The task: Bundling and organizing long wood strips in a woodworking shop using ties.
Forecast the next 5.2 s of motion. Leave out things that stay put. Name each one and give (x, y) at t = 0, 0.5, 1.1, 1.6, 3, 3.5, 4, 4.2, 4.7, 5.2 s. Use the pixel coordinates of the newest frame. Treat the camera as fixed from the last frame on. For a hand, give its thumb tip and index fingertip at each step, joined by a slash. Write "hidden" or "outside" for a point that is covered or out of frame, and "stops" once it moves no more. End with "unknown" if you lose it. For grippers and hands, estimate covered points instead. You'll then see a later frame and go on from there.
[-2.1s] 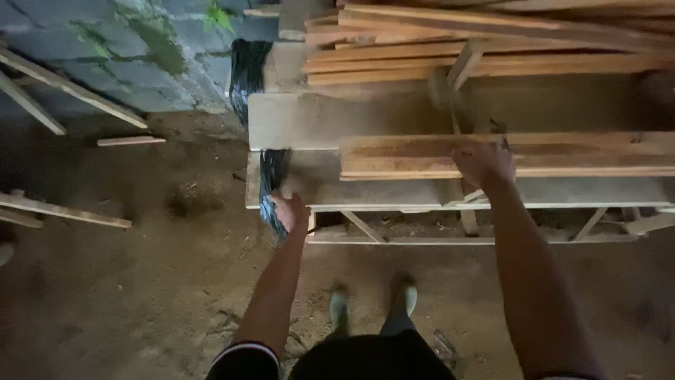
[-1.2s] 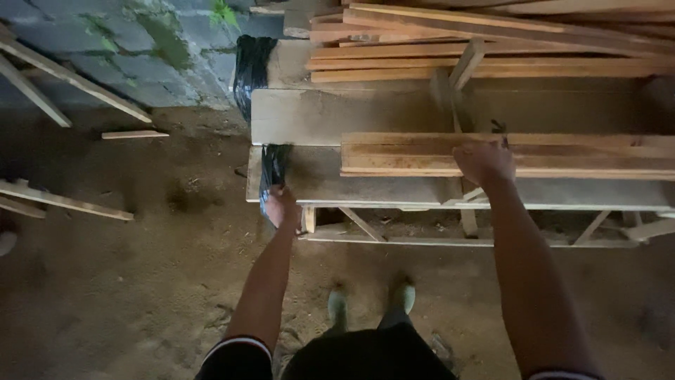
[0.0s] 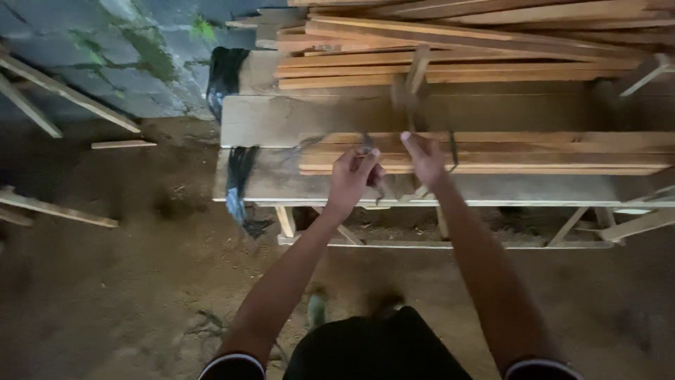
black plastic tie strip: (365, 146) (402, 163) (469, 164) (495, 150) (546, 144) (539, 155) (538, 155) (541, 156) (538, 155) (498, 160)
bundle of long wood strips: (538, 153) (538, 153) (538, 153) (538, 153) (494, 168) (491, 175) (518, 172) (524, 168) (544, 155) (544, 155)
left hand: (376, 151)/(375, 154) (402, 154)/(401, 166) (405, 141)/(407, 151) (493, 144)/(479, 141) (517, 199)/(521, 153) (503, 205)/(506, 163) (513, 201)/(523, 163) (521, 198)/(532, 172) (524, 218)/(517, 209) (529, 202)/(515, 198)
right hand: (393, 128)/(398, 135) (430, 182)/(429, 176) (523, 184)/(521, 179) (506, 154)/(500, 144) (551, 143)/(550, 160) (545, 154)/(544, 167) (543, 156)/(535, 157) (543, 157)/(538, 155) (544, 158)/(535, 153) (538, 153)/(541, 161)

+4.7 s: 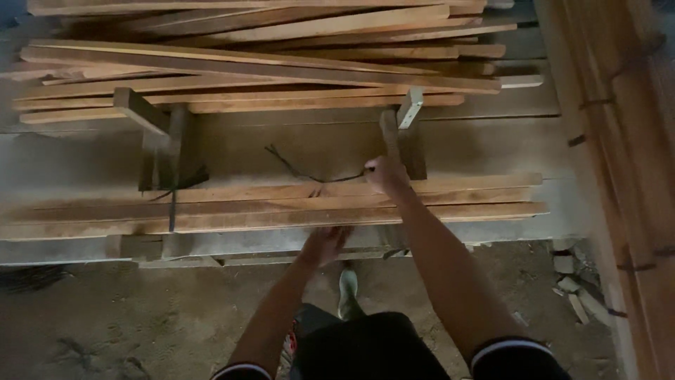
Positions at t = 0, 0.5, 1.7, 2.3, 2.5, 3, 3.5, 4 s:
black plastic tie strip: (367, 171) (318, 180) (377, 184) (379, 205) (362, 185) (366, 196) (366, 189) (375, 189)
left hand: (349, 241)/(348, 230) (359, 222)/(354, 215) (361, 228)/(368, 229) (356, 230)/(368, 217) (356, 208)/(363, 204) (372, 179)/(371, 173) (367, 170)/(368, 170) (381, 161)/(360, 175)
right hand: (370, 176)/(367, 168) (360, 171)/(367, 179) (386, 199)/(381, 206) (385, 179)/(380, 172) (376, 168)/(369, 158) (376, 168)/(379, 163) (376, 166)/(384, 164) (387, 149)/(390, 151)

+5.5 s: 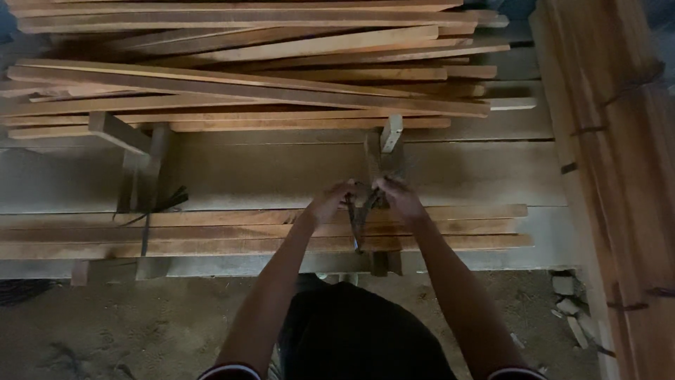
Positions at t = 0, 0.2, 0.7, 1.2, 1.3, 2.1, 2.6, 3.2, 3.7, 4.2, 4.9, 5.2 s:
left hand: (359, 177)/(356, 184) (351, 180)/(351, 193) (350, 185)/(355, 190) (350, 178)/(356, 185) (349, 185)/(362, 181) (347, 173)/(342, 193) (352, 187)/(349, 211) (352, 187)/(344, 184) (348, 189)/(350, 187) (352, 194)/(351, 190) (335, 196)/(340, 192) (343, 211)/(345, 202)
right hand: (378, 176)/(375, 176) (364, 184)/(368, 188) (365, 184)/(373, 176) (374, 175)/(377, 181) (370, 165)/(377, 177) (370, 176)/(378, 179) (367, 168)/(376, 176) (371, 195)/(362, 179) (359, 192)/(366, 179) (364, 186)/(370, 184) (363, 165)/(361, 175) (359, 148)/(361, 164)

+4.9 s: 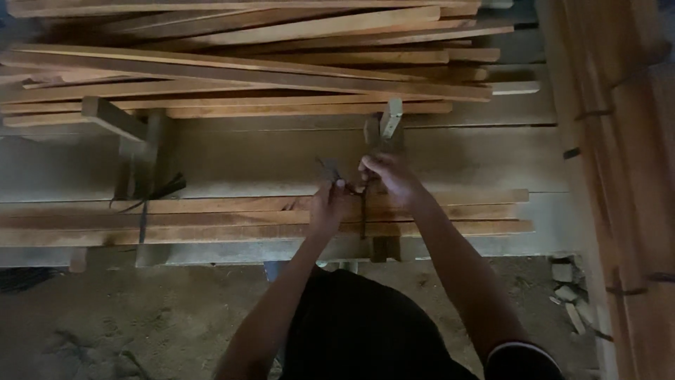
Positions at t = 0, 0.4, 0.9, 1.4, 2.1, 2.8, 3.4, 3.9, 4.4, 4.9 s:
black plastic tie strip: (363, 203) (362, 200) (365, 214) (367, 238) (347, 226) (353, 220) (369, 233) (371, 238) (361, 227) (364, 237)
left hand: (336, 186)/(342, 181) (345, 201)/(347, 192) (353, 188)/(361, 204) (346, 227)/(355, 214) (329, 209)/(339, 213) (331, 190)/(337, 209) (364, 225)/(369, 241) (367, 225)/(372, 242) (343, 210)/(352, 211) (348, 212)/(353, 227)
right hand: (365, 154)/(363, 164) (361, 137)/(364, 153) (342, 188)/(363, 165) (340, 218)/(343, 215) (350, 178)/(354, 190) (362, 163)/(368, 169) (334, 184)/(346, 188) (341, 185)/(349, 191) (340, 178)/(349, 177) (328, 207)/(328, 200)

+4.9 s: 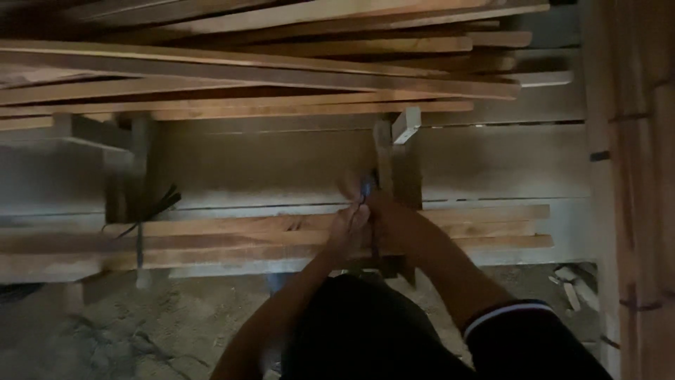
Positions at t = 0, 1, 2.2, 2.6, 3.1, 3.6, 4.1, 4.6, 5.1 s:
black plastic tie strip: (372, 224) (370, 214) (366, 189) (363, 193) (362, 192) (364, 189) (368, 191) (361, 192) (360, 191)
left hand: (359, 203)/(364, 218) (359, 184)/(359, 215) (345, 149)/(342, 164) (351, 181)/(348, 172) (348, 186)/(352, 181) (356, 178)/(360, 170) (363, 181)/(364, 171) (346, 182)/(350, 178) (348, 181)/(347, 180)
right hand: (334, 192)/(333, 184) (355, 169)/(346, 170) (378, 186)/(374, 183) (367, 206)/(370, 196) (366, 198)/(368, 197) (399, 176)/(392, 179) (342, 132)/(341, 138) (363, 180)/(368, 161) (364, 184)/(360, 167)

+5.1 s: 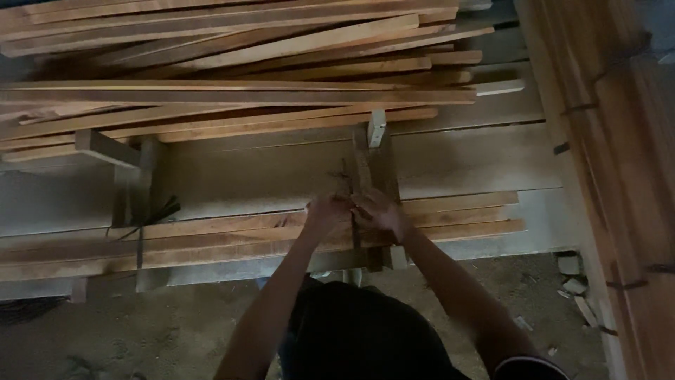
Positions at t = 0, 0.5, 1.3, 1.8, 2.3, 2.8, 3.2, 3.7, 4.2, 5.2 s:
black plastic tie strip: (353, 216) (350, 219) (351, 217) (351, 218) (351, 219) (350, 221) (352, 220) (357, 224) (355, 221) (356, 235)
bundle of long wood strips: (253, 236) (253, 236) (253, 236) (253, 236) (253, 236) (253, 236) (253, 236) (253, 236) (253, 236) (242, 260)
left hand: (341, 207)/(341, 206) (343, 217)/(342, 209) (333, 217)/(336, 203) (357, 218)/(347, 205) (349, 211)/(348, 208) (349, 223)/(342, 225) (347, 221)/(345, 214) (362, 214)/(352, 212) (357, 215)/(348, 222) (313, 213)/(309, 214)
right hand: (355, 209)/(351, 193) (350, 219)/(348, 203) (347, 207)/(349, 201) (350, 200)/(350, 202) (352, 197)/(353, 191) (340, 185)/(341, 192) (342, 183)/(341, 187) (344, 180)/(349, 176) (341, 188)/(336, 174) (334, 194)/(354, 188)

